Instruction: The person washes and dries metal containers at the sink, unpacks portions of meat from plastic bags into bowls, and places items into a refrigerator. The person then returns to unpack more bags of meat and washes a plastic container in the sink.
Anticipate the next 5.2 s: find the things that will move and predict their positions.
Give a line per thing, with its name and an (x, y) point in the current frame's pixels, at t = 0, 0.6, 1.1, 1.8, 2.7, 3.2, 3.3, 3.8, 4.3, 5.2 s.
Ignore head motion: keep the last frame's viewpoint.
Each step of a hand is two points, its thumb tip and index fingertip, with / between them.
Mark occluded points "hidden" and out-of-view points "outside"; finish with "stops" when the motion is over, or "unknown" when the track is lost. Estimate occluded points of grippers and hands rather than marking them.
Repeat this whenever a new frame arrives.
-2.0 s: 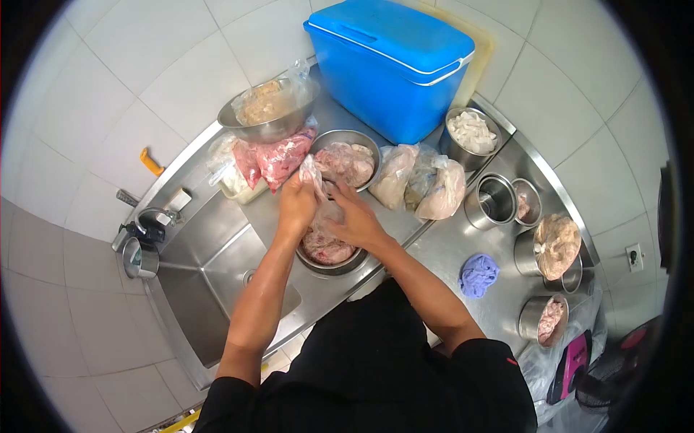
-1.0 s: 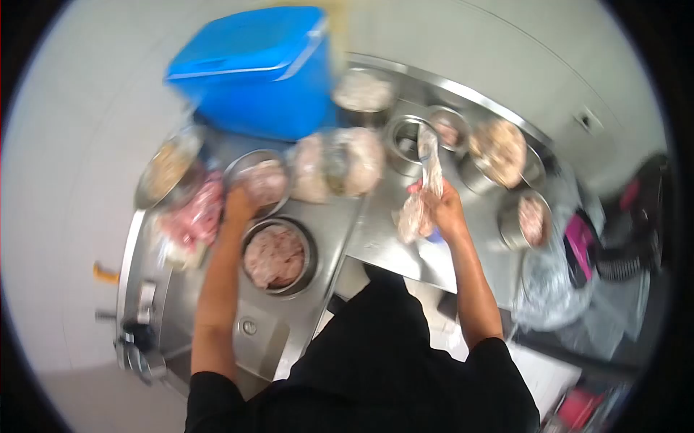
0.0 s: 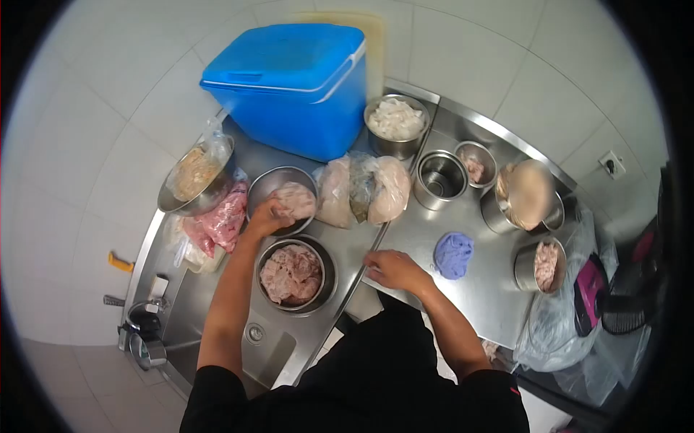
clear plastic meat bag: (292, 201) (298, 196) (272, 198) (249, 233) (232, 276) (218, 284) (220, 291) (243, 279) (208, 280) (477, 354)
left hand: (289, 216)/(280, 207) (294, 185)/(288, 185) (256, 167)/(259, 168) (238, 191)/(232, 183) (190, 216)/(229, 209) (214, 244)/(236, 240) (225, 260)/(238, 250) (273, 277)/(266, 264) (211, 217)/(217, 215) (227, 336)/(213, 326)
right hand: (370, 270)/(370, 261) (323, 230)/(321, 221) (274, 192)/(275, 176) (269, 196)/(262, 176) (259, 205)/(254, 180) (273, 233)/(251, 225) (274, 256)/(254, 256) (286, 296)/(275, 284) (264, 222)/(258, 221) (460, 345)/(458, 329)

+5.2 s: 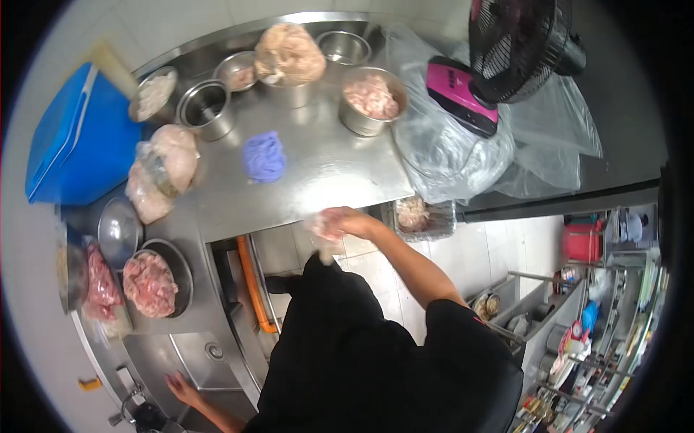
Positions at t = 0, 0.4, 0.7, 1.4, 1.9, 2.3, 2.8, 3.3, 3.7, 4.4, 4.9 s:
clear plastic meat bag: (325, 229) (414, 210) (386, 228) hidden hidden hidden hidden hidden hidden hidden hidden
handful of meat scraps: (241, 78) (241, 78) (241, 78) (241, 78) (241, 78) (241, 78) (241, 78) (238, 76) (235, 74) (200, 52) (124, 291)
left hand: (175, 372)/(163, 372) (202, 357)/(181, 357) (192, 327)/(147, 333) (141, 303)/(110, 280) (147, 300)/(117, 279) (147, 295)/(109, 287) (141, 282)/(116, 279) (120, 258)/(125, 262) (106, 278)/(111, 272) (115, 309)/(117, 301) (140, 296)/(108, 302)
right hand: (328, 230)/(317, 218) (410, 217)/(412, 218) (261, 275)/(250, 262) (134, 288)/(119, 271) (136, 287)/(126, 275) (132, 292)/(114, 290) (135, 285)/(121, 283) (211, 69)/(213, 65) (231, 75)/(234, 71) (198, 52)/(191, 45) (123, 292)/(107, 292)

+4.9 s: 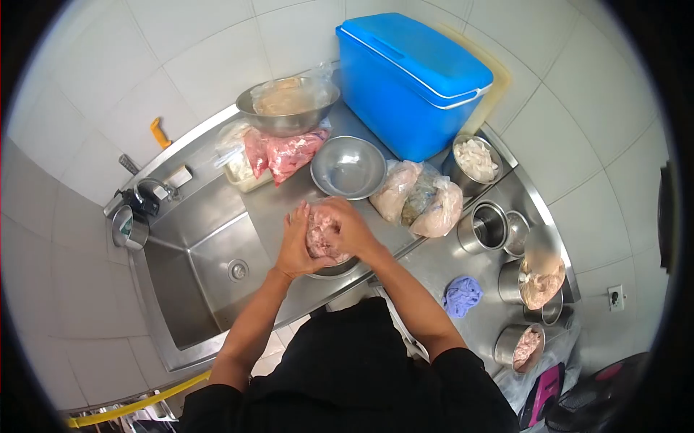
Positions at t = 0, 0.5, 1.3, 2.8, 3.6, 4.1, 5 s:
small steel bowl: (517, 233) (517, 233) (516, 233) (235, 272) stops
left hand: (334, 247)/(309, 203) (339, 255)/(306, 198) (205, 266)/(203, 257) (181, 276)/(187, 278) (169, 197)/(174, 203) (183, 212)/(174, 205) (300, 237)/(298, 238)
right hand: (329, 223)/(321, 200) (345, 195)/(340, 185) (505, 258)/(511, 247) (210, 257)/(212, 254) (179, 226)/(188, 217) (311, 281)/(315, 276) (339, 234)/(364, 227)

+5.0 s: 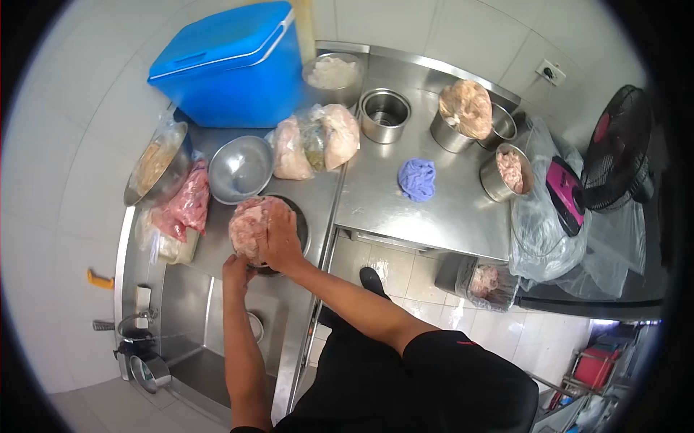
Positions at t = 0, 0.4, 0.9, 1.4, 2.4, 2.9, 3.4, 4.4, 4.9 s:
steel pot of sliced pink meat: (261, 231) (260, 233) (257, 225) (332, 207) (443, 234) (425, 250) (505, 278) (533, 332) hidden
purple cloth: (418, 180) (418, 176) (352, 218) (419, 176) (393, 303) (360, 323) (287, 303) (326, 317) (333, 216)
left hand: (247, 252)/(247, 254) (250, 254)/(253, 249) (249, 250)/(253, 240) (302, 241)/(299, 224) (411, 214)/(427, 213) (411, 221)/(425, 229) (498, 259)/(506, 263) (475, 248)/(479, 248) (280, 167)/(281, 169)
right hand: (265, 221)/(279, 198) (401, 176)/(418, 162) (355, 229)/(361, 209) (407, 135)/(379, 141) (401, 271)/(412, 255) (379, 324)/(381, 314) (292, 314)/(298, 316) (320, 339)/(338, 335) (350, 211)/(342, 207)

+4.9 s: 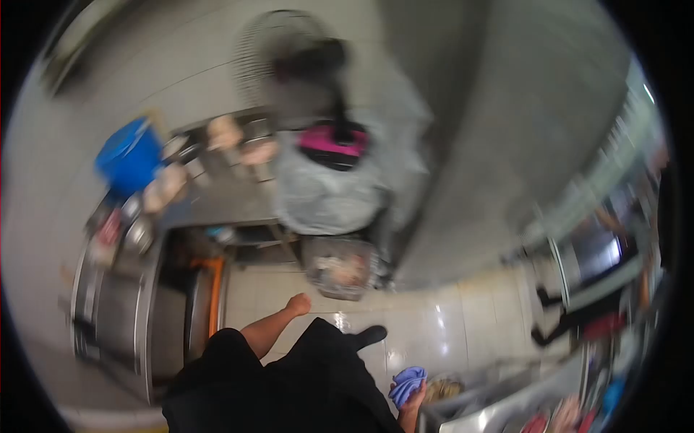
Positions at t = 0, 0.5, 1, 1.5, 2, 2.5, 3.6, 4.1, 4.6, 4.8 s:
purple cloth: (408, 386) (223, 318) (144, 174) (97, 135) (75, 138) stops
wide steel bowl: (139, 235) (139, 235) (139, 235) (137, 245) (136, 272) (138, 258) (132, 264) (124, 267) stops
bag of pale chicken: (156, 196) (156, 196) (156, 196) (156, 196) (156, 196) (120, 166) (72, 225) (55, 210) stops
bag of pale chicken: (173, 180) (173, 180) (173, 180) (173, 180) (173, 180) (173, 180) (173, 180) (144, 141) (94, 196) (82, 235)
left hand: (307, 302)/(307, 302) (224, 384)/(228, 388) (126, 308)/(127, 305) (88, 230)/(91, 242) (85, 257)/(83, 260) (81, 252)/(84, 256) (83, 249)/(84, 252) (82, 247)/(83, 251) (70, 227)/(71, 239) (69, 237)/(72, 245)
right hand: (425, 378)/(412, 370) (278, 294)/(271, 290) (187, 164)/(206, 150) (134, 170)/(145, 152) (117, 153)/(117, 135) (102, 159)/(107, 146) (77, 221)/(72, 219) (120, 141)/(128, 119) (73, 176)/(72, 170) (67, 217)/(65, 211)

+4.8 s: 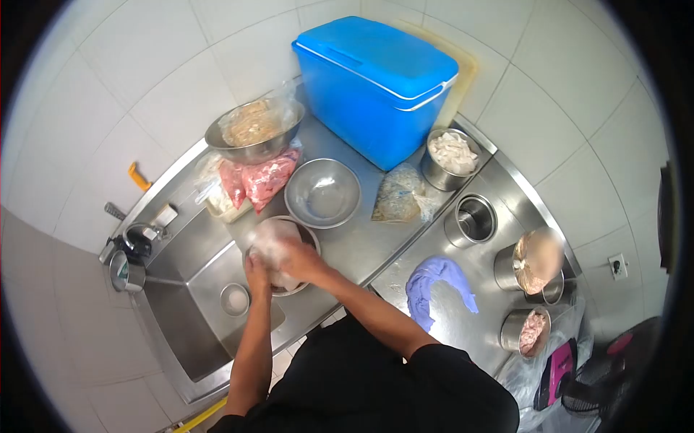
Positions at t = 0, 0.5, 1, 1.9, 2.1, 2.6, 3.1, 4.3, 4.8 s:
shiny steel mixing bowl: (323, 193) (323, 193) (323, 193) (323, 193) (323, 193) (323, 193) (323, 193) (357, 271) (387, 368)
bag of pale chicken: (274, 259) (274, 259) (274, 259) (274, 259) (274, 259) (265, 256) (307, 179) (372, 301) (390, 415)
bag of pale chicken: (275, 249) (278, 252) (278, 252) (284, 219) (291, 195) (307, 201) (307, 201) (419, 330) outside
bag of grey shrimp: (402, 195) (398, 194) (364, 180) (296, 189) (296, 189) (296, 189) (296, 189) hidden hidden
left hand: (258, 252)/(253, 251) (252, 278)/(243, 274) (271, 281)/(274, 279) (271, 282)/(272, 281) (270, 281)/(271, 282) (268, 281)/(271, 282) (269, 283)/(265, 281) (335, 257)/(356, 261) (368, 373)/(382, 361)
right hand: (283, 259)/(281, 238) (400, 197)/(418, 178) (366, 165)/(373, 155) (287, 188)/(287, 180) (291, 178)/(287, 164) (269, 241)/(267, 228) (325, 177)/(319, 158) (381, 301)/(384, 302) (387, 406)/(391, 401)

